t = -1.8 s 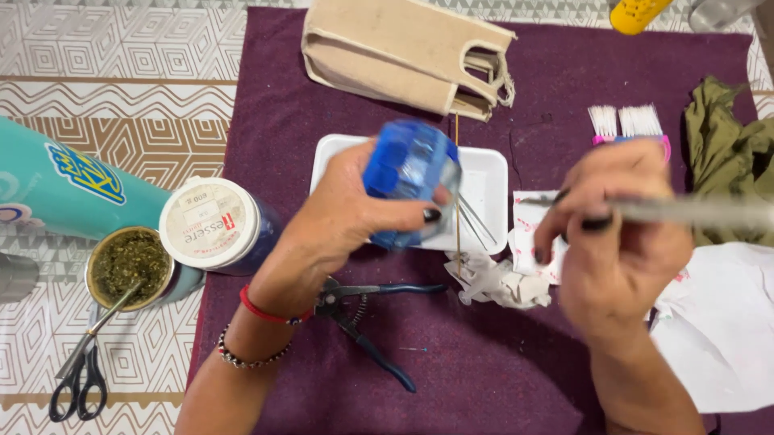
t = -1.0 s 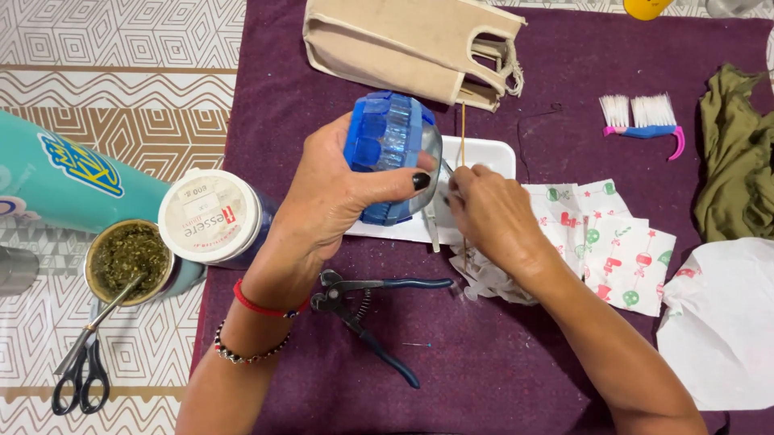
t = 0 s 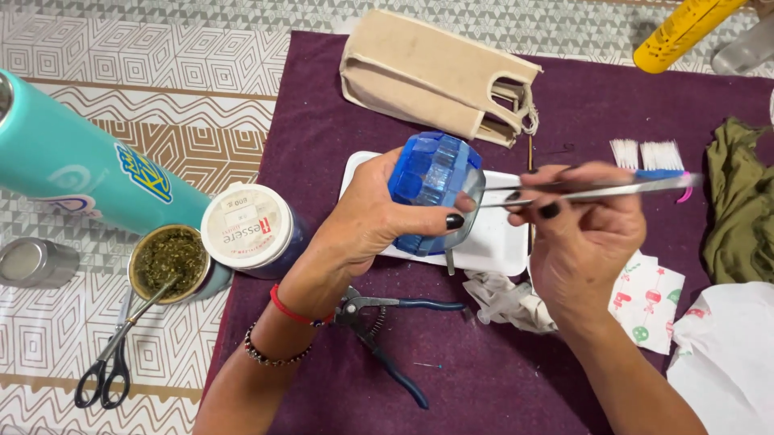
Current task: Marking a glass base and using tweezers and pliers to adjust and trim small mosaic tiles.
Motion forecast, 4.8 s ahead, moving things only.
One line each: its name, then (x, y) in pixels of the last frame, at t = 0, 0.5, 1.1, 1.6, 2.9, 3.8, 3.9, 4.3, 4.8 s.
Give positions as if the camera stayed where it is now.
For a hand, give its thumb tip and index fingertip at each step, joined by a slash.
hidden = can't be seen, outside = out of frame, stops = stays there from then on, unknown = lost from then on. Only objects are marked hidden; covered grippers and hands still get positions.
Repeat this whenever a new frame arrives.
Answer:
long metal tweezers: (587, 190) (578, 231) (572, 242) (572, 256) (568, 262) (571, 264) (569, 265) (577, 262) (579, 261)
left hand: (454, 226)/(462, 174) (461, 233)/(467, 175) (456, 237)/(466, 179) (456, 242)/(468, 184) (462, 239)/(468, 187) (456, 236)/(462, 182) (453, 236)/(461, 180) (466, 245)/(471, 186) (460, 249)/(469, 186)
right hand: (541, 194)/(570, 178) (529, 220)/(576, 214) (513, 223)/(556, 221) (514, 231)/(552, 237) (519, 237)/(567, 259) (516, 243)/(573, 257) (512, 249)/(574, 262) (523, 244)/(590, 252) (517, 241)/(584, 249)

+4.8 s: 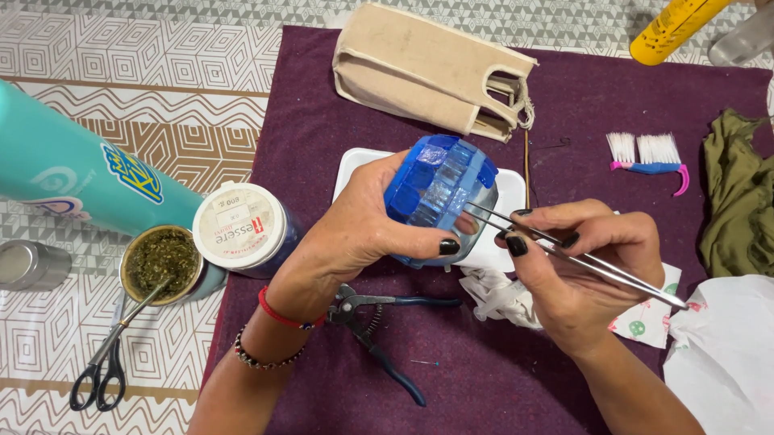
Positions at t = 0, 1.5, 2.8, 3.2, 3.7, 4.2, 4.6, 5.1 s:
long metal tweezers: (576, 256) (577, 256) (568, 263) (562, 271) (558, 281) (563, 292) (561, 298) (552, 304)
left hand: (455, 246)/(465, 182) (457, 243)/(469, 182) (454, 248)/(465, 179) (456, 248)/(466, 183) (459, 253)/(470, 189) (460, 254)/(468, 193) (468, 257)/(477, 194) (467, 257)/(478, 195)
right hand: (513, 237)/(580, 244) (521, 236)/(587, 249) (510, 242)/(526, 234) (499, 249)/(540, 244) (497, 252)/(525, 260) (502, 261)/(533, 275) (503, 265)/(557, 289) (501, 255)/(550, 314)

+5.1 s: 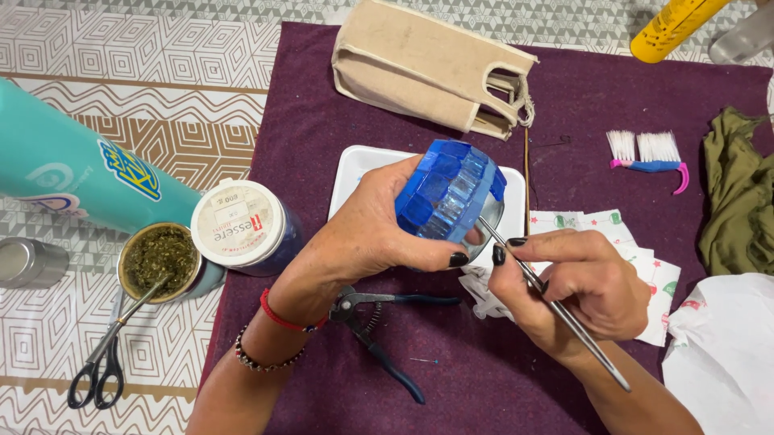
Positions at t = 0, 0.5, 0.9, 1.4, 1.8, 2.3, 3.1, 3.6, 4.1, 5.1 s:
glass bowl with blue mosaic tiles: (450, 201) (449, 202) (441, 196) (446, 203) (447, 203) (450, 204) (441, 201) (449, 205) (447, 207) (395, 173)
long metal tweezers: (554, 303) (534, 315) (560, 303) (564, 289) (570, 287) (567, 301) (588, 283) (582, 283) (579, 288) (478, 196)
left hand: (469, 256)/(480, 194) (461, 252)/(474, 192) (458, 244)/(469, 178) (463, 256)/(470, 193) (461, 259)/(476, 192) (472, 261)/(482, 190) (455, 257)/(472, 192) (464, 263)/(481, 193) (459, 268)/(479, 201) (406, 140)/(417, 137)
right hand: (503, 254)/(552, 313) (487, 260)/(532, 304) (509, 262)/(553, 314) (503, 257)/(561, 276) (502, 260)/(560, 276) (501, 269)/(564, 296) (518, 255)/(584, 267) (509, 253)/(573, 270) (503, 263)/(567, 281) (486, 224)/(499, 201)

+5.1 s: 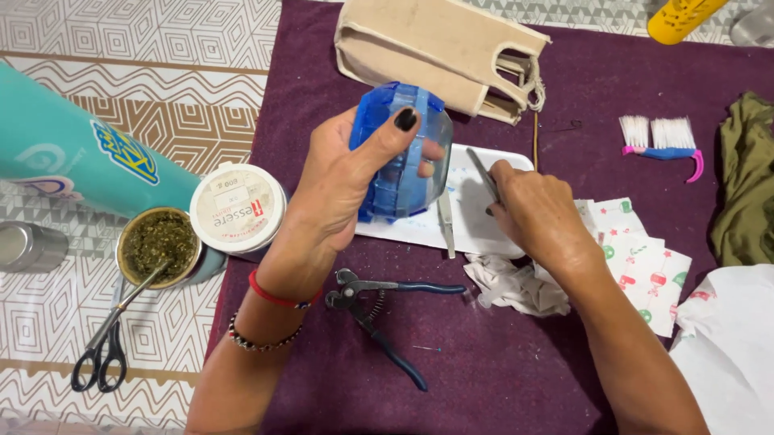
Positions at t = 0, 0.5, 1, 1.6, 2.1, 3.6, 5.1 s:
glass bowl with blue mosaic tiles: (402, 152) (389, 170) (359, 174) (371, 188) (389, 198) stops
long metal tweezers: (486, 179) (463, 182) (470, 186) stops
small blue mosaic tile: hidden hidden hidden (455, 145) (422, 207) (408, 200) (408, 200)
left hand: (414, 115)/(425, 114) (418, 198)/(398, 159) (360, 179)/(362, 165) (365, 184)/(376, 184) (385, 198)/(392, 196) (386, 202)/(391, 201) (387, 205)/(391, 201)
right hand: (492, 208)/(506, 185) (467, 191)/(461, 181) (416, 206)/(414, 203) (468, 150)/(454, 121) (444, 215)/(437, 220) (423, 218)/(413, 209) (425, 218)/(416, 212)

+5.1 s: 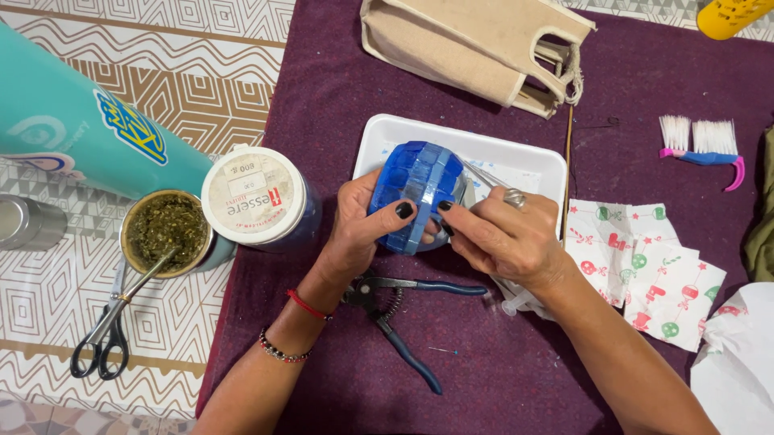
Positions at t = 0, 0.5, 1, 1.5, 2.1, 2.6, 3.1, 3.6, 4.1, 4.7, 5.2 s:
glass bowl with blue mosaic tiles: (417, 197) (415, 196) (417, 198) (416, 201) (420, 202) (417, 199) (427, 199) (429, 155) (424, 159) stops
small blue mosaic tile: (440, 201) (437, 212) (440, 213) (439, 212) (438, 214) (436, 214) (463, 219) (520, 230) (521, 224) (508, 226) (435, 211)
left hand: (418, 206)/(420, 200) (426, 235)/(415, 205) (427, 234)/(420, 199) (396, 237)/(418, 199) (399, 220)/(416, 192) (423, 244)/(416, 203) (445, 247)/(435, 190) (466, 216)/(447, 178) (452, 211)/(446, 180) (458, 199)/(484, 149) (429, 206)/(433, 193)
right hand: (457, 222)/(448, 215) (452, 240)/(439, 224) (456, 246)/(444, 227) (454, 246)/(442, 226) (451, 248)/(439, 225) (444, 228)/(439, 215) (466, 230)/(461, 230) (537, 264)/(518, 260) (546, 261)/(520, 253) (533, 258)/(509, 254) (460, 228)/(443, 234)

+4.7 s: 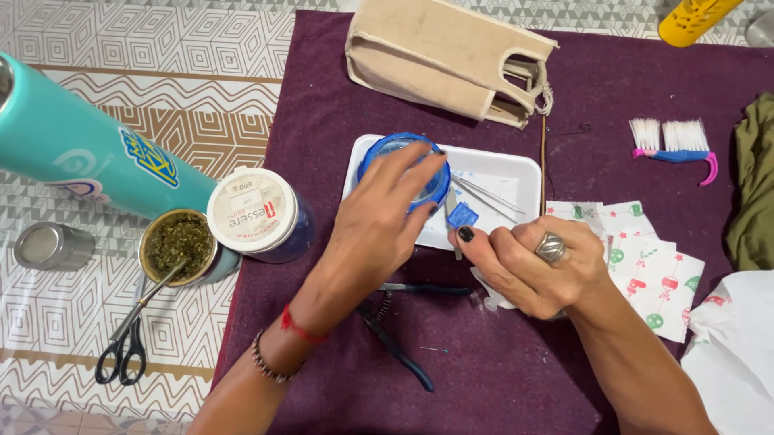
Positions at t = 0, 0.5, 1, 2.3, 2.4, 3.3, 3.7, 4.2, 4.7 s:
small blue mosaic tile: (462, 217) (410, 213) (398, 212) (495, 189) stops
blue-handled tile nipper pliers: (385, 307) (385, 307) (390, 306) (523, 241) (522, 245) stops
left hand: (430, 201)/(445, 155) (406, 210)/(411, 198) (396, 215)/(398, 203) (489, 191)/(495, 184) (492, 192)/(494, 185) (488, 196)/(490, 190) stops
right hand: (483, 243)/(465, 242) (429, 225)/(416, 232) (402, 371)/(416, 272) (515, 308)/(484, 272) (516, 315)/(483, 277) (517, 318)/(500, 295) (520, 320)/(500, 295) (524, 317)/(494, 291) (516, 319)/(490, 290)

